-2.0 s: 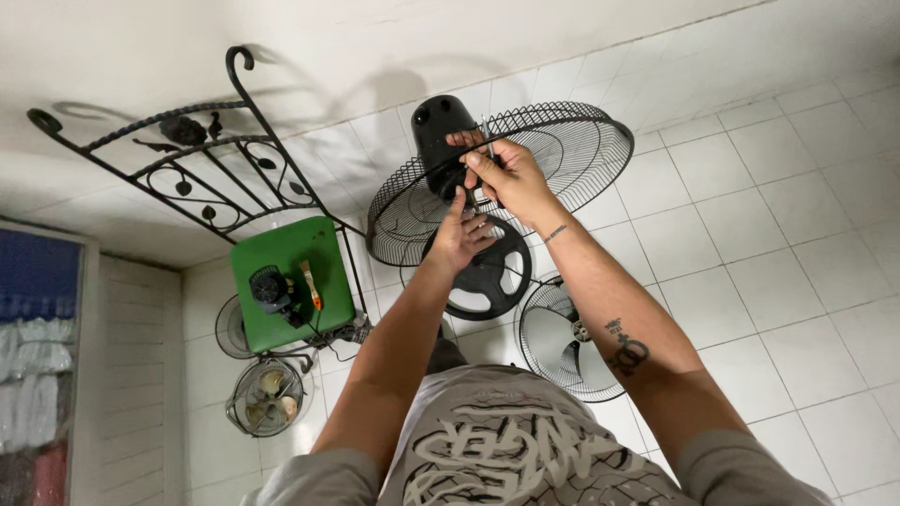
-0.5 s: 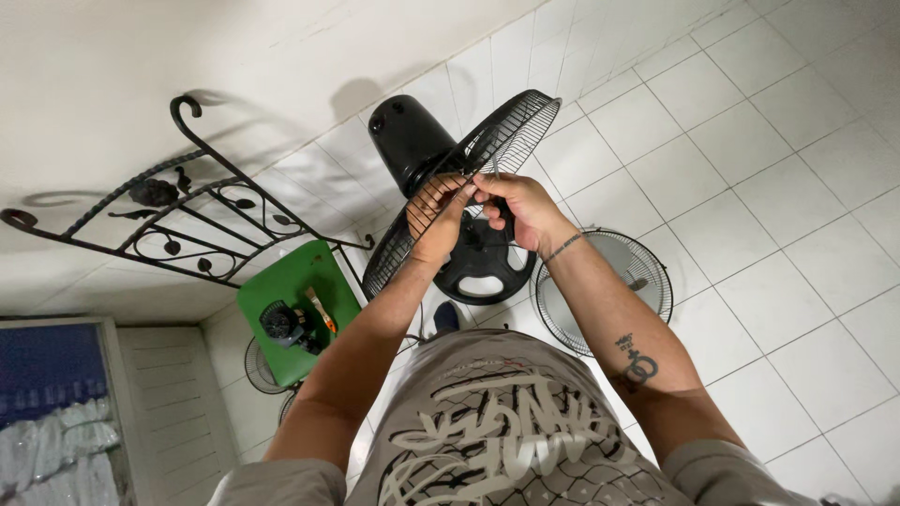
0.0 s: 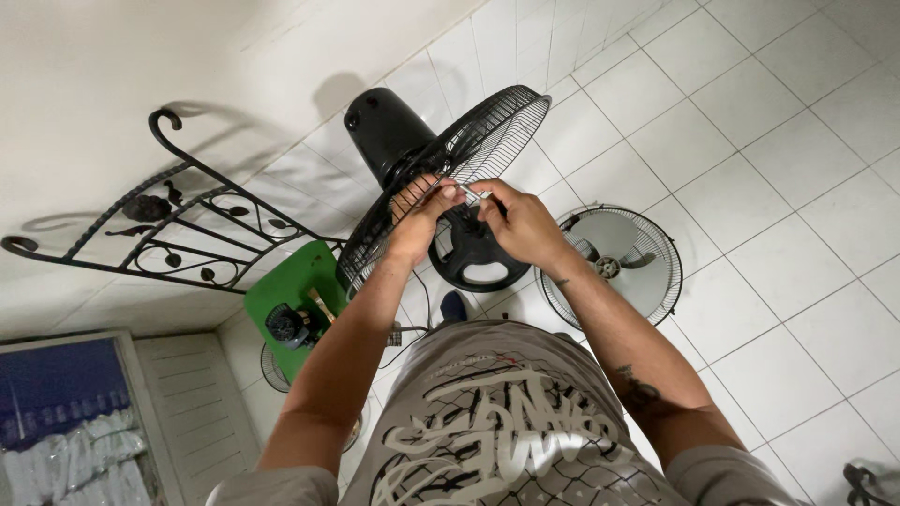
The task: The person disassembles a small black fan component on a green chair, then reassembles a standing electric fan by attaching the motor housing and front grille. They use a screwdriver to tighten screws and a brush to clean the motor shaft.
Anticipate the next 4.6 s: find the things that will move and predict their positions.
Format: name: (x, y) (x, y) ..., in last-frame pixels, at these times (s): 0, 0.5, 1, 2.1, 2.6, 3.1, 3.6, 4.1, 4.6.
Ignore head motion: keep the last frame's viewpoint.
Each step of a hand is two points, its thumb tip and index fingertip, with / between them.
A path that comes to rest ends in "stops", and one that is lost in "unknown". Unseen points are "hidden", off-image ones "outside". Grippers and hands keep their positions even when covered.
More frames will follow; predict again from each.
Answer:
black wire rear fan grille: (443, 186) (437, 182) (437, 182) (437, 182) (454, 180) (457, 172) (465, 174) (471, 174) (475, 176)
screwdriver: (481, 200) (482, 208) (484, 218) (474, 191) (466, 192) (456, 185) (450, 180) stops
left hand: (451, 190)/(452, 185) (460, 202)/(462, 200) (462, 214)/(458, 189) (433, 199)/(413, 204) (360, 210)/(346, 191) (354, 177)/(353, 176) (360, 169)/(359, 171) (367, 159)/(369, 163) (373, 156)/(373, 160)
right hand: (486, 206)/(474, 188) (490, 219)/(473, 201) (484, 226)/(467, 206) (474, 192)/(462, 175) (467, 191)/(454, 175) (460, 190)/(450, 174) (450, 184)/(440, 169) stops

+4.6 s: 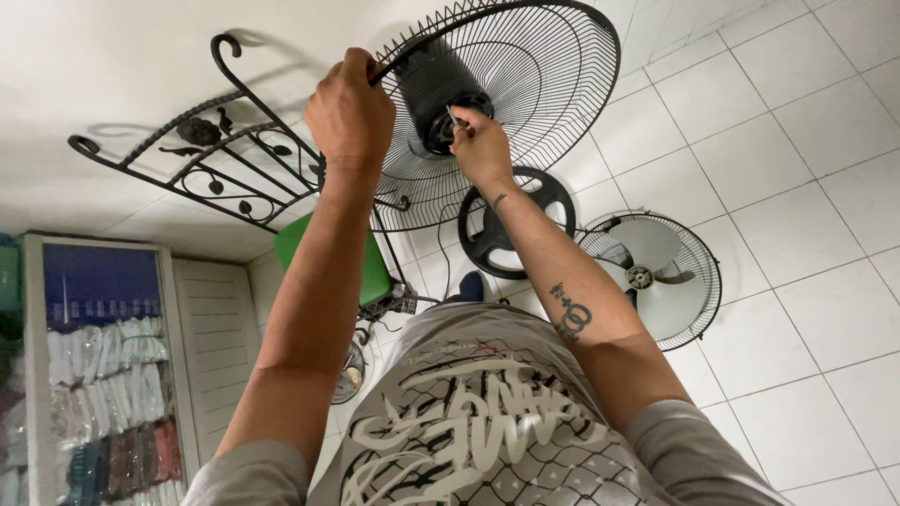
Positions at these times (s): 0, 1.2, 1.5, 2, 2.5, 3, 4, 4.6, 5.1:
black wire rear fan grille: (475, 112) (456, 110) (454, 112) (449, 115) (444, 108) (442, 107) (435, 107) stops
screwdriver: (460, 122) (452, 125) (449, 124) (458, 144) (445, 118) (454, 138) (441, 124) (440, 125) (449, 146)
left hand: (365, 68)/(366, 72) (369, 69)/(364, 75) (368, 76)/(366, 78) (369, 76)/(365, 79) (361, 78)/(359, 77) (355, 77)/(352, 76) (354, 79)/(349, 80) (348, 86)/(349, 82) (348, 85)/(348, 80)
right hand: (454, 127)/(450, 110) (446, 115)/(446, 130) (442, 121)/(448, 134) (444, 114)/(443, 132) (441, 113)/(451, 130) (436, 120)/(443, 123) (433, 113)/(433, 132) stops

